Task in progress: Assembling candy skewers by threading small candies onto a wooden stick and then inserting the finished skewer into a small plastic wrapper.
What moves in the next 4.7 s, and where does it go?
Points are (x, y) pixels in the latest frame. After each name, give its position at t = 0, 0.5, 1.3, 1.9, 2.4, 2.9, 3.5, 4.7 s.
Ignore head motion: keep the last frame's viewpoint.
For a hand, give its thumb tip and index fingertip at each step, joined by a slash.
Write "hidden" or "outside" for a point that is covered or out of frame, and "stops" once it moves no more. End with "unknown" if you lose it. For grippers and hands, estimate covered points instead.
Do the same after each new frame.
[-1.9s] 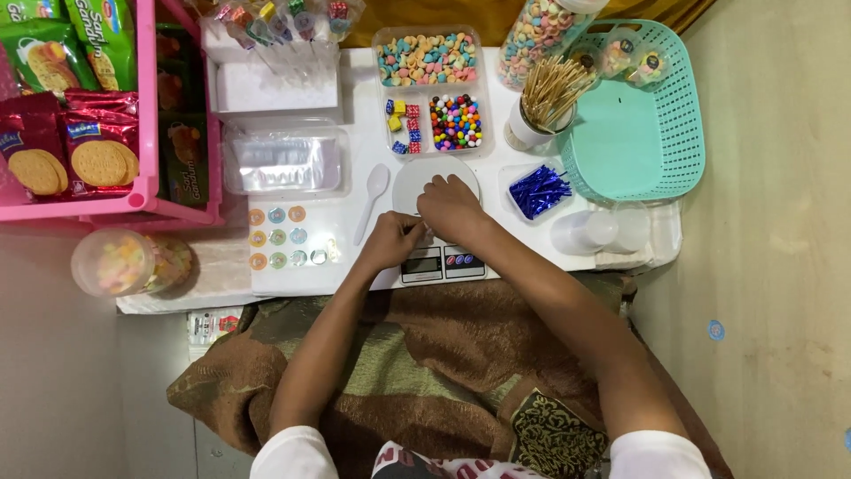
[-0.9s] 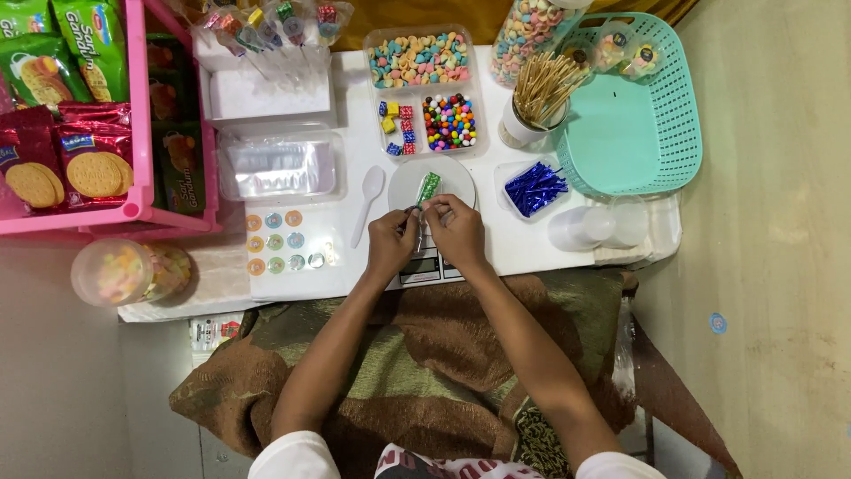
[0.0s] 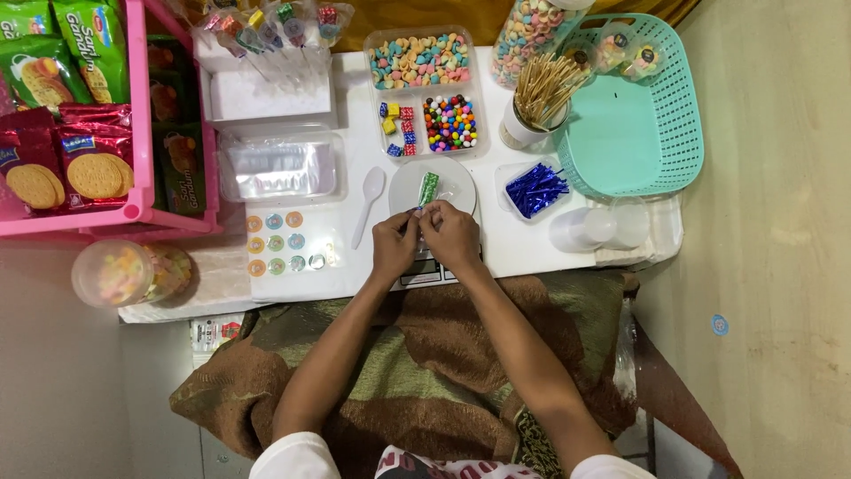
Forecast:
green candy skewer in clear wrapper: (425, 196) (428, 196) (446, 217) (436, 202) (431, 200) (430, 197) (442, 203) (400, 198)
left hand: (418, 213)/(427, 229) (417, 213)/(429, 218) (431, 228)/(435, 232) (422, 218)/(425, 217) (419, 217)/(421, 214) (418, 213)/(421, 210) (423, 221)/(432, 225) (398, 194)/(401, 209)
right hand: (426, 215)/(425, 216) (426, 214)/(428, 217) (439, 213)/(419, 191) (437, 221)/(438, 208) (433, 216)/(455, 214) (436, 222)/(459, 216) (432, 220)/(449, 201) (457, 210)/(448, 200)

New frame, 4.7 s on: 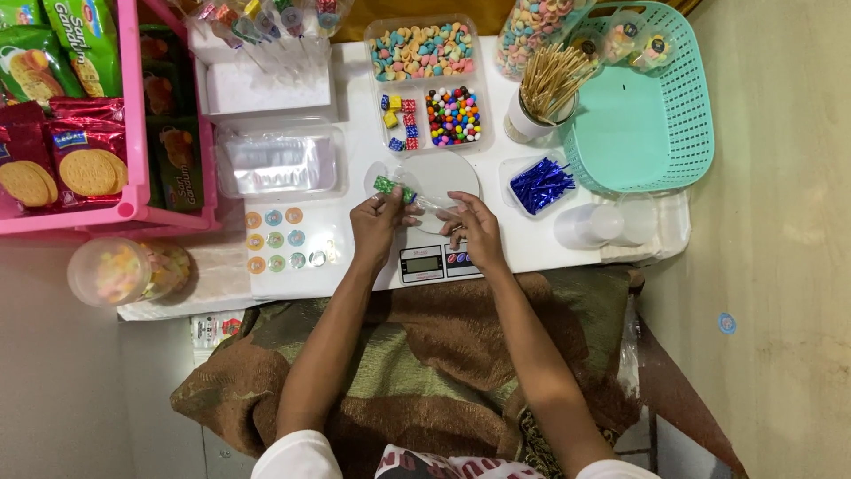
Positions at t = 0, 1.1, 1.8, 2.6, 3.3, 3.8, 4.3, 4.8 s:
green candy skewer in clear wrapper: (402, 193) (404, 201) (397, 201) (398, 200) (398, 203) (402, 202) (412, 209) (414, 209)
left hand: (400, 189)/(403, 204) (427, 199)/(417, 204) (414, 197)/(397, 209) (416, 198)/(401, 209) (418, 200)/(406, 207) (422, 203)/(408, 208) (428, 206)/(417, 216) (431, 208)/(416, 211)
right hand: (459, 205)/(450, 195) (460, 209)/(462, 207) (442, 211)/(450, 214) (452, 211)/(446, 208) (444, 216)/(441, 211) (433, 228)/(443, 203) (438, 222)/(448, 213) (435, 229)/(450, 203)

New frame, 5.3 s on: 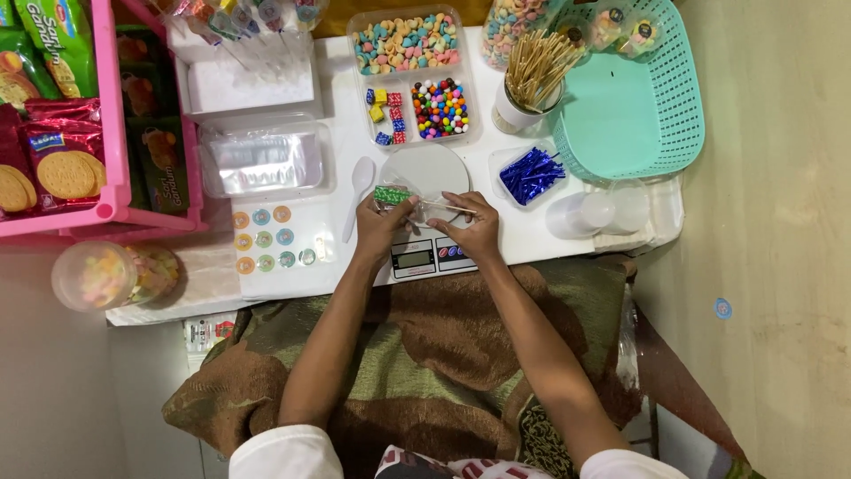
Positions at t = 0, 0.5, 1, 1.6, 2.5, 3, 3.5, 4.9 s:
left hand: (414, 200)/(403, 197) (400, 190)/(392, 197) (417, 193)/(402, 201) (427, 202)/(411, 205) (414, 202)/(402, 198) (417, 200)/(403, 202) (414, 198)/(401, 201) (421, 200)/(399, 197)
right hand: (427, 221)/(443, 193) (438, 219)/(434, 201) (433, 215)/(435, 212) (449, 206)/(448, 215) (438, 214)/(438, 209) (434, 220)/(438, 203) (433, 221)/(436, 199) (449, 207)/(439, 214)

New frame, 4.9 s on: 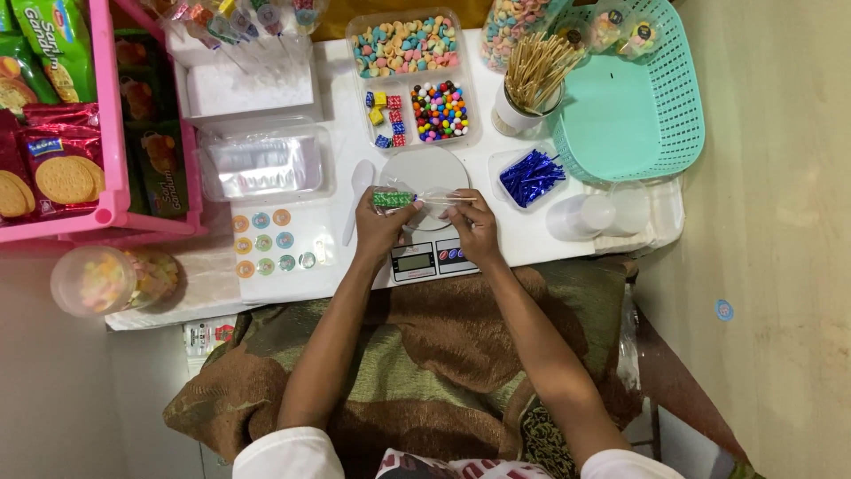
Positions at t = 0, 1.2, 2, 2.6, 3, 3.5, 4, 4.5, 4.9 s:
green candy skewer in clear wrapper: (402, 200) (401, 201) (412, 196) (418, 192) (422, 190) stops
left hand: (420, 202)/(398, 199) (420, 201)/(401, 202) (405, 191)/(389, 184) (383, 205)/(374, 195) (306, 271)/(300, 258) (296, 260)/(296, 256) (311, 262)/(316, 261) stops
right hand: (448, 209)/(439, 216) (444, 212)/(442, 199) (468, 199)/(467, 208) (479, 198)/(485, 195) (475, 198)/(480, 199) stops

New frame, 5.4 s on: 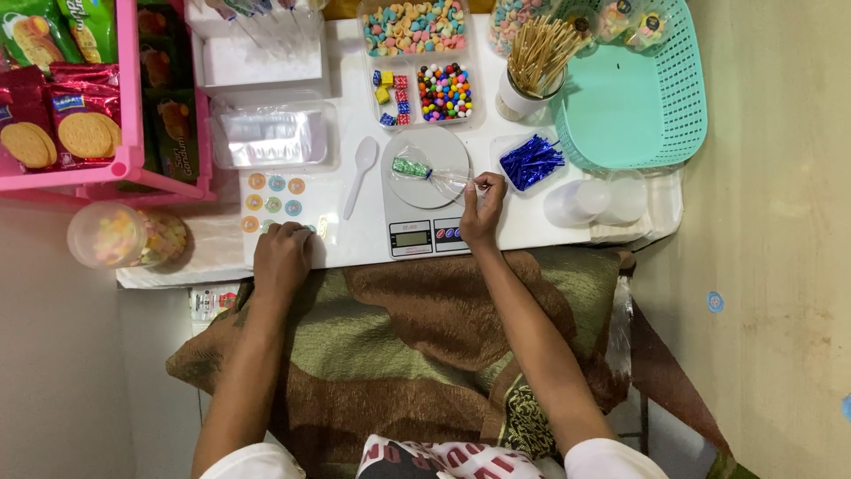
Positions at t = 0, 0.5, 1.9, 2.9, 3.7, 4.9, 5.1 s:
small round sticker: hidden hidden (307, 231) (377, 207) (389, 187) (415, 169) (415, 170)
left hand: (307, 236)/(307, 234) (309, 240)/(304, 237) (303, 232)/(301, 232) (376, 211)/(366, 200) (391, 189)/(390, 189) (416, 200)/(403, 183) (414, 200)/(403, 171)
right hand: (470, 180)/(474, 183) (470, 180)/(474, 182) (336, 267)/(332, 237) (381, 203)/(371, 217) (396, 186)/(397, 187) (418, 168)/(423, 170) (419, 168)/(425, 171)

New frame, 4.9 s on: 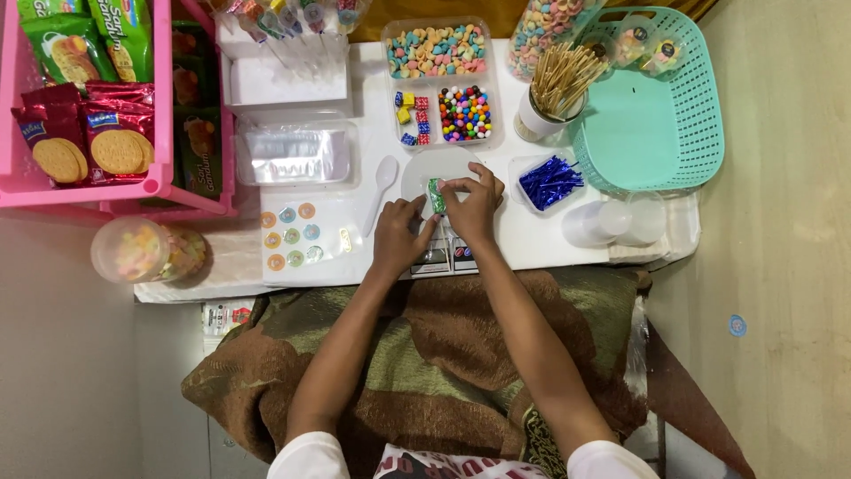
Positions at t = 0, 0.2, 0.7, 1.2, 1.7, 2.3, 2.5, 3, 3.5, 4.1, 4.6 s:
green candy skewer in clear wrapper: (437, 201) (438, 202) (437, 205) (436, 206) (430, 216) (432, 216) (430, 216) (402, 193) (404, 201) (412, 205) (406, 200)
small round sticker: (437, 186) (437, 187) (434, 189) (434, 193) (428, 203) (429, 201) (427, 201) (384, 191) (385, 198) stops
left hand: (438, 216)/(425, 200) (437, 216)/(427, 188) (434, 219)/(433, 197) (437, 218)/(421, 187) (431, 210)/(431, 207) (425, 204)/(431, 208) (424, 205)/(430, 207) (401, 190)/(392, 189) (398, 197)/(391, 187) (410, 194)/(411, 194) (410, 197)/(403, 185)
right hand: (441, 185)/(445, 187) (441, 185)/(446, 188) (438, 188)/(453, 175) (444, 191)/(452, 174) (432, 201)/(432, 193) (442, 199)/(436, 194) (432, 212)/(434, 183) (463, 196)/(463, 180) (442, 208)/(439, 201) (429, 221)/(437, 200) (462, 194)/(453, 201)

